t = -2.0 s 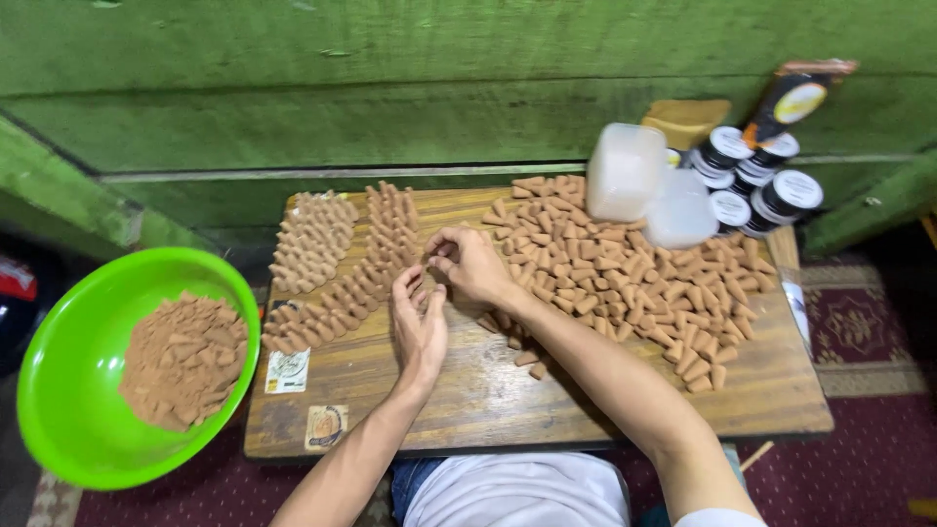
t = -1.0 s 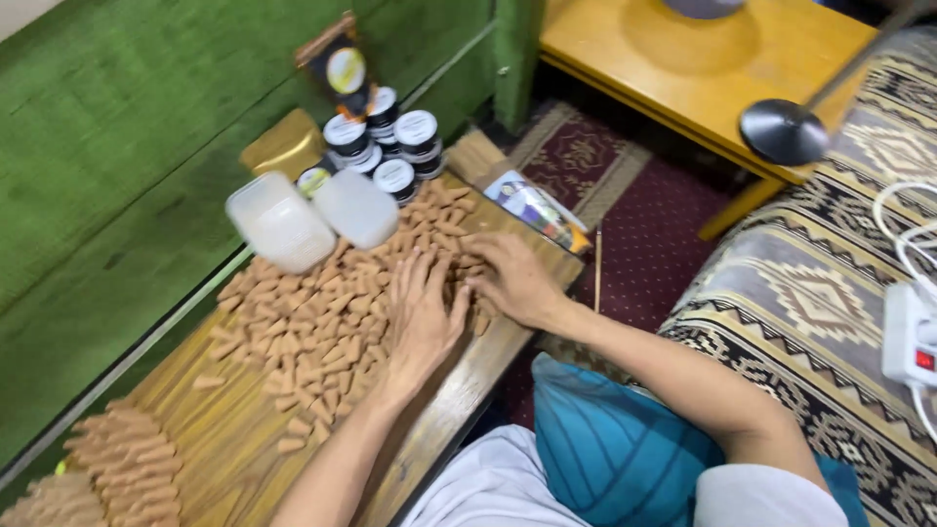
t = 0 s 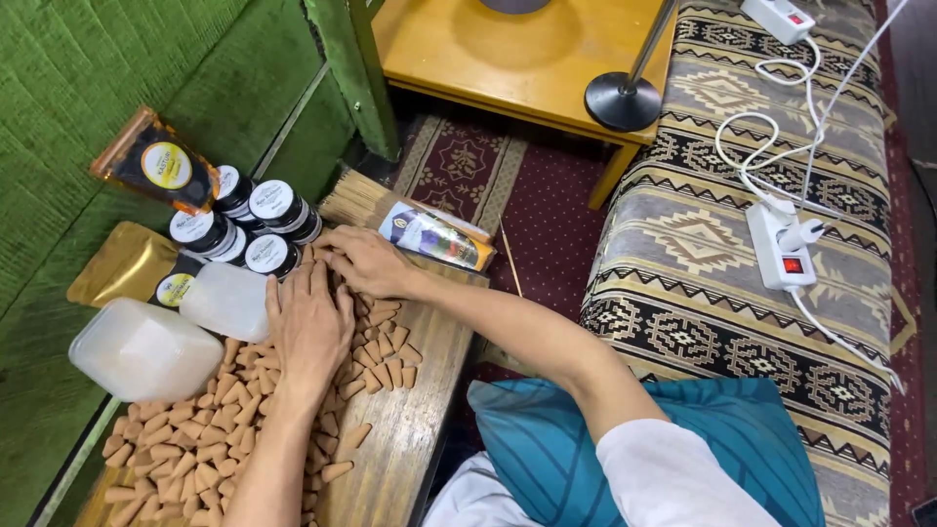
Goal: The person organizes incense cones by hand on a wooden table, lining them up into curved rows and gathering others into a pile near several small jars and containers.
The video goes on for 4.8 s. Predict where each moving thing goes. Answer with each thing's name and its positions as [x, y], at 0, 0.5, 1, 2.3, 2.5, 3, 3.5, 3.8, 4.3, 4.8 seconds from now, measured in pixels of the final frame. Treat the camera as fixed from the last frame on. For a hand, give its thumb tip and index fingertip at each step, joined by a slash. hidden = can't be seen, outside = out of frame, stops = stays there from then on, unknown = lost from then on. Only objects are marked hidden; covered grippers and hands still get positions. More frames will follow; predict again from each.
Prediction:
brown incense cone: hidden hidden hidden hidden hidden hidden [302, 266] [265, 344] [205, 494] outside
left hand: [343, 291]/[322, 266] [344, 291]/[316, 261] [320, 295]/[308, 266] [319, 307]/[311, 297] [309, 322]/[299, 314] [298, 332]/[286, 323] [286, 351]/[265, 337] [265, 365]/[256, 350] [212, 504]/[199, 498] outside
right hand: [326, 256]/[314, 247] [347, 268]/[322, 256] [345, 254]/[323, 249] [308, 256]/[313, 253] [299, 251]/[300, 241] [305, 262]/[304, 252] [299, 279]/[289, 261] [275, 355]/[253, 330] [219, 495]/[192, 483] outside

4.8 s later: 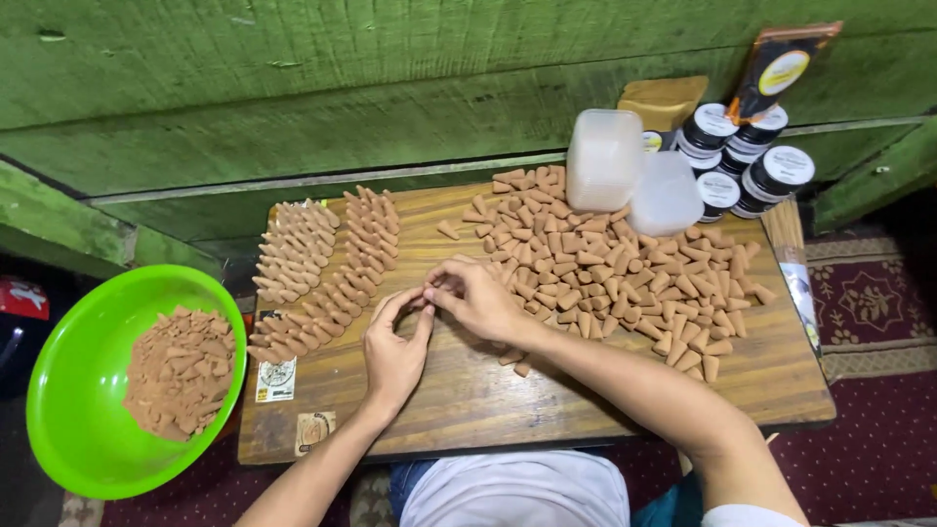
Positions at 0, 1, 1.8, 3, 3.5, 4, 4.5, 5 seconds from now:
brown incense cone: [426, 294] [388, 283] [387, 279] [397, 280] hidden hidden hidden hidden
left hand: [430, 310]/[425, 291] [415, 326]/[385, 299] [420, 331]/[395, 300] [427, 327]/[404, 297] [517, 310]/[504, 272] [649, 299]/[649, 279] [652, 290]/[652, 270] [679, 277]/[675, 266]
right hand: [429, 295]/[424, 283] [395, 288]/[392, 280] [394, 283]/[392, 280] [399, 284]/[396, 278] [529, 289]/[531, 279] [694, 275]/[690, 262] [699, 274]/[693, 259] [685, 281]/[687, 258]

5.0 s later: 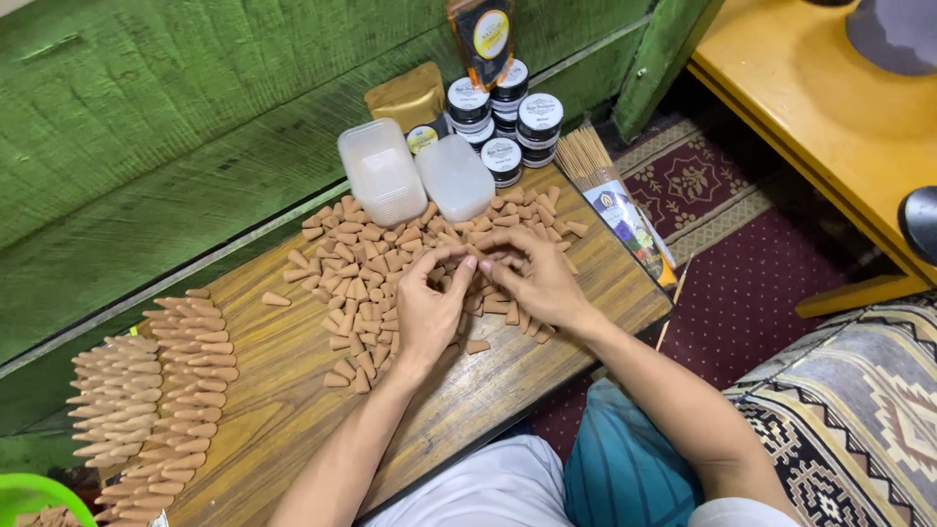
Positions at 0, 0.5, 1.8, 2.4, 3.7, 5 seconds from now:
brown incense cone: [474, 253] [345, 330] [213, 400] [218, 397] [221, 395] hidden
left hand: [474, 262]/[469, 252] [341, 342]/[335, 331] [243, 440]/[199, 419] [249, 437]/[214, 417] [250, 433]/[218, 415] [374, 421]/[336, 378]
right hand: [481, 263]/[474, 241] [357, 340]/[348, 322] [237, 402]/[226, 391] [247, 397]/[243, 390] [248, 394]/[244, 390] [437, 376]/[434, 356]

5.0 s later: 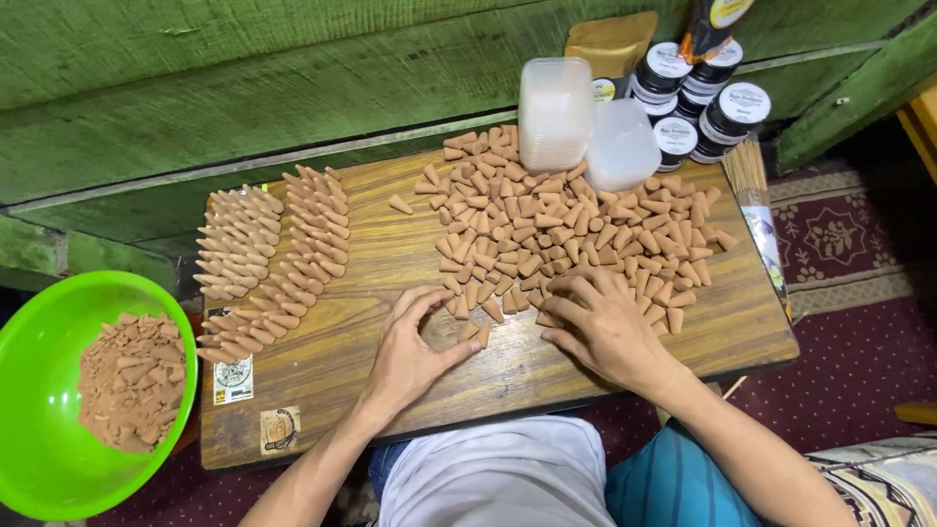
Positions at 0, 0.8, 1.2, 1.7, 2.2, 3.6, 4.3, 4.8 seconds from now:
brown incense cone: hidden hidden hidden hidden hidden [396, 249] [315, 293] [323, 292]
left hand: [475, 350]/[450, 296] [498, 279]/[497, 267] [520, 261]/[516, 238] [544, 231]/[542, 218] [508, 227]/[507, 206] [404, 266]/[394, 246] [322, 327]/[306, 301] [331, 329]/[314, 303]
right hand: [544, 331]/[547, 312] [517, 282]/[516, 271] [573, 233]/[576, 216] [587, 240]/[593, 221] [581, 238]/[589, 221] [397, 255]/[393, 242] [324, 302]/[320, 292] [331, 306]/[329, 293]

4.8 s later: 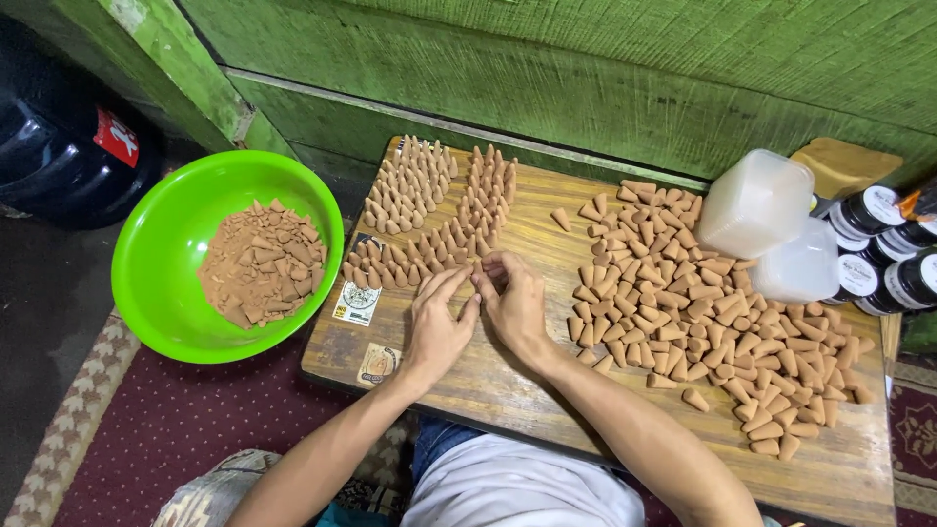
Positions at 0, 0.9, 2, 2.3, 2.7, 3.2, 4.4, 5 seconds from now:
brown incense cone: [561, 220] [561, 220] [567, 207] [560, 224] [549, 251] [479, 286] [467, 283] [467, 280]
left hand: [472, 302]/[469, 273] [475, 304]/[472, 274] [550, 235]/[572, 202] [555, 232]/[567, 218] [550, 266]/[552, 255] [475, 308]/[475, 290] [465, 301]/[463, 287] [467, 300]/[463, 283]
right hand: [473, 282]/[479, 270] [476, 275]/[477, 272] [569, 227]/[573, 221] [571, 232]/[569, 231] [563, 254]/[563, 243] [476, 295]/[474, 279] [471, 286]/[472, 281] [469, 284]/[472, 279]

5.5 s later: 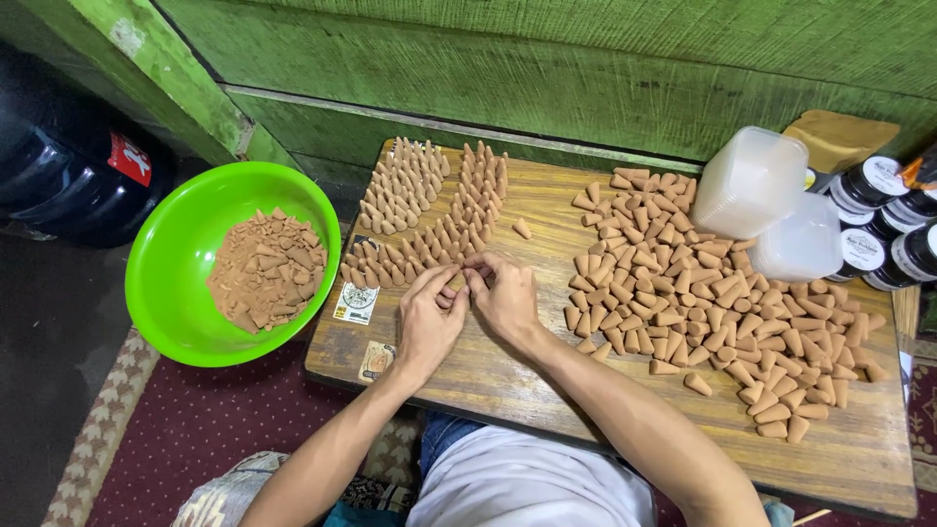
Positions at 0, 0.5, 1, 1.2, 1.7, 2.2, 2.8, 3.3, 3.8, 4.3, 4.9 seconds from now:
left hand: [461, 294]/[455, 273] [471, 295]/[467, 283] [512, 317]/[516, 308] [554, 336]/[557, 309] [607, 344]/[604, 312] [693, 342]/[699, 283] [668, 302]/[683, 270] [665, 289]/[677, 278] [671, 357]/[678, 334] [669, 355]/[677, 329] [690, 334]/[692, 315]
right hand: [465, 276]/[459, 270] [514, 243]/[516, 218] [535, 259]/[531, 260] [594, 271]/[594, 268] [691, 303]/[694, 286] [734, 320]/[763, 292] [721, 331]/[736, 310] [713, 345]/[722, 340] [684, 368]/[701, 377] [697, 365]/[706, 369] [683, 336]/[692, 321]

